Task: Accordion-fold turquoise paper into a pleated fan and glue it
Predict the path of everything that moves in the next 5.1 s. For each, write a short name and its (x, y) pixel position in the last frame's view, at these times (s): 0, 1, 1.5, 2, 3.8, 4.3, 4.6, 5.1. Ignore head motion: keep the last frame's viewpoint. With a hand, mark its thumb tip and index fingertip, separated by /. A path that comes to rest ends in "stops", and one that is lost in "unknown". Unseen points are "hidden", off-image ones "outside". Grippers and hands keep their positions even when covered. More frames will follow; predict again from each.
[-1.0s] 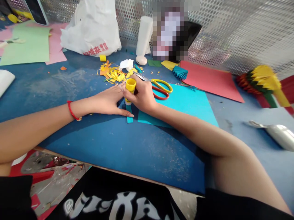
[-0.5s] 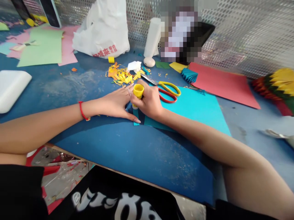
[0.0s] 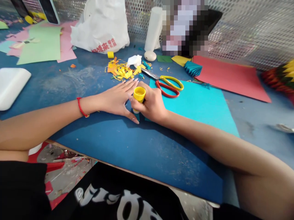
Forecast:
yellow glue stick: (138, 98) (159, 97) (137, 87) (139, 99) (183, 66) stops
black smartphone: (202, 33) (202, 33) (202, 33) (202, 33) hidden (169, 86) (166, 80) (160, 80)
right hand: (129, 95)/(135, 97) (158, 80)/(152, 95) (126, 82)/(132, 79) (129, 96)/(134, 98) unknown

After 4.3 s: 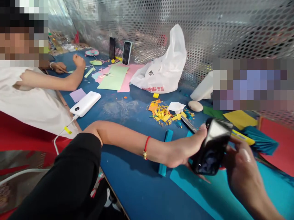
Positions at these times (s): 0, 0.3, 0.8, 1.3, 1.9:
black smartphone: (212, 147) (210, 140) (210, 138) (213, 138) (213, 139)
left hand: (203, 126)/(226, 149) (199, 119)/(214, 149) (204, 117)/(210, 139) (205, 118)/(219, 146) (206, 119)/(218, 149)
right hand: (230, 144)/(214, 135) (199, 154)/(215, 128) (194, 161)/(225, 125) (193, 161)/(228, 125) (189, 154)/(224, 125)

